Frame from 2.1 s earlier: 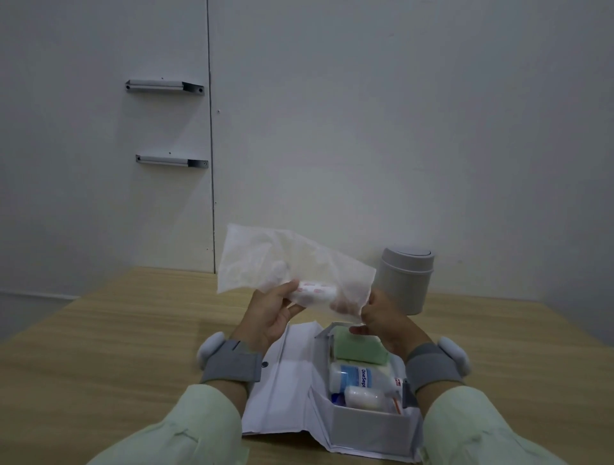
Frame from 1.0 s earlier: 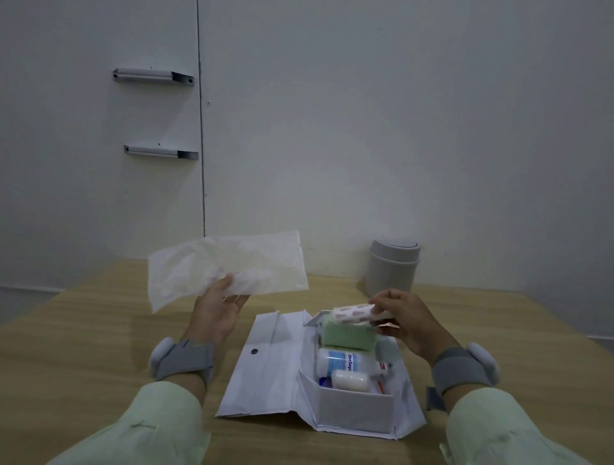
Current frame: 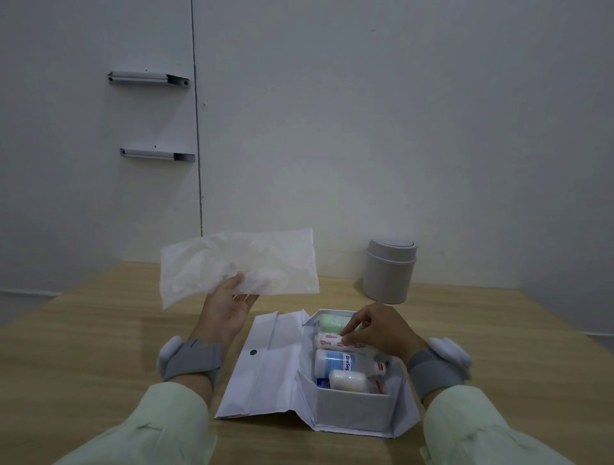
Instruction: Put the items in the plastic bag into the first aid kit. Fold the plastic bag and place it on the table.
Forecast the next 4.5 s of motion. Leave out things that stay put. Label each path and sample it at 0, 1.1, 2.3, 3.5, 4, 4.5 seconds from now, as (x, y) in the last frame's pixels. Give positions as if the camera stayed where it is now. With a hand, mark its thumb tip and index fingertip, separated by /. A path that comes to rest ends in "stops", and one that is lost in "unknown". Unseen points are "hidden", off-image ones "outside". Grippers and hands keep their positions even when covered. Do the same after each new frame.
translucent plastic bag: (240, 264) (279, 263) (305, 276) (306, 282) (299, 266) (303, 263)
left hand: (246, 274)/(244, 269) (282, 275)/(280, 263) (234, 236)/(241, 242) (225, 237)/(211, 231) (277, 234)/(278, 246) (266, 232)/(269, 213)
right hand: (340, 337)/(339, 331) (341, 253)/(329, 275) (376, 278)/(367, 276) (387, 240)/(377, 256) (392, 233)/(406, 232) (341, 246)/(331, 228)

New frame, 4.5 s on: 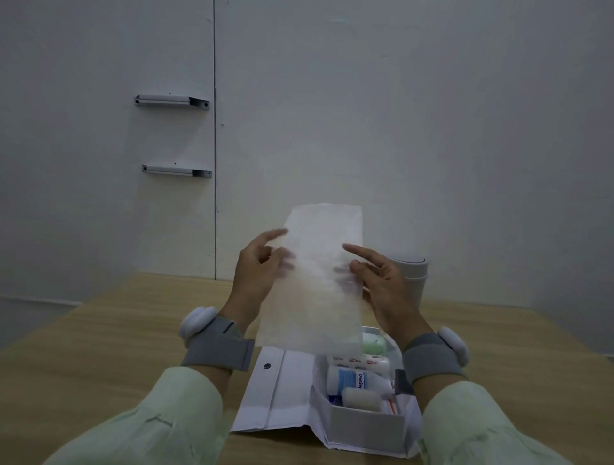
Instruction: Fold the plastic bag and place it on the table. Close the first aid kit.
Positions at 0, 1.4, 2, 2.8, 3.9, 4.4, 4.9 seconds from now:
translucent plastic bag: (317, 278) (325, 278) (321, 287) (272, 291) (207, 329) (210, 328) (202, 328)
left hand: (281, 248)/(284, 229) (302, 278)/(300, 264) (285, 283)/(286, 284) (242, 287)/(238, 279) (178, 326)/(173, 307) (187, 321)/(180, 305) (267, 303)/(266, 292)
right hand: (353, 262)/(344, 244) (347, 285)/(346, 266) (368, 260)/(349, 265) (301, 298)/(299, 291) (229, 337)/(228, 340) (229, 330)/(238, 311) (294, 310)/(297, 282)

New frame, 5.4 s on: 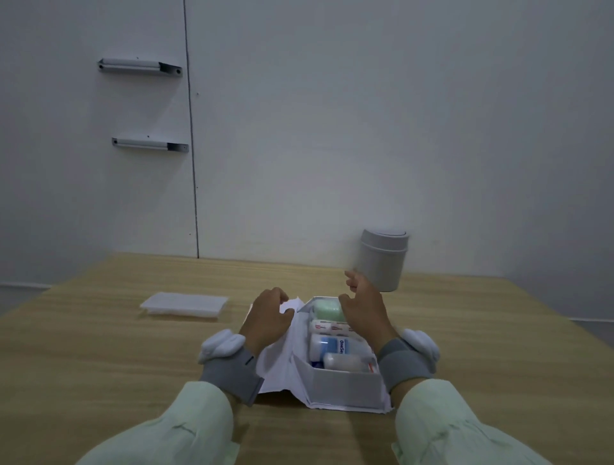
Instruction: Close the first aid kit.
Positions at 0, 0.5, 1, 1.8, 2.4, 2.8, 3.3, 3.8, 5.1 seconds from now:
white first aid kit box: (340, 356) (340, 356) (341, 356) (342, 354) (336, 349) (331, 351) stops
left hand: (289, 307)/(285, 299) (261, 319)/(247, 311) (237, 312)/(240, 323) (277, 277)/(277, 292) (320, 288)/(323, 287) (335, 308)/(344, 303) (329, 313)/(307, 305) (334, 315)/(303, 294) (334, 315)/(302, 290)
right hand: (343, 295)/(345, 271) (362, 315)/(376, 300) (364, 321)/(372, 323) (359, 307)/(368, 321) (368, 305)/(364, 325) (363, 294)/(360, 314) (371, 314)/(378, 319) (363, 345)/(365, 342) (362, 350)/(358, 345)

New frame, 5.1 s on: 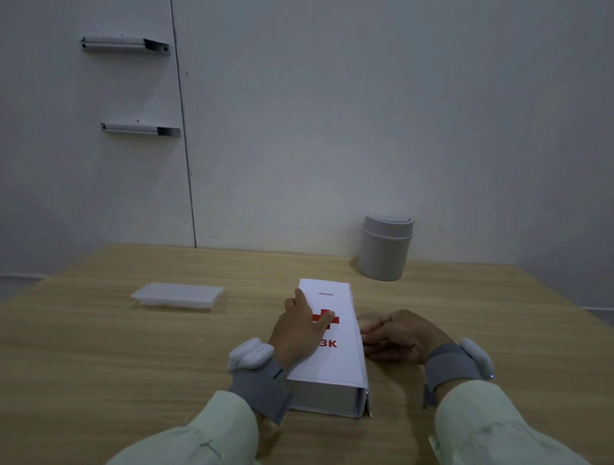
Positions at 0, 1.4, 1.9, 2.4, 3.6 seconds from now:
left hand: (332, 306)/(299, 280) (327, 304)/(292, 281) (326, 304)/(295, 282) (326, 303)/(293, 282) (305, 290)/(285, 287)
right hand: (362, 343)/(358, 337) (360, 341)/(358, 337) (360, 344)/(356, 341) (352, 326)/(351, 337) (359, 284)/(356, 299)

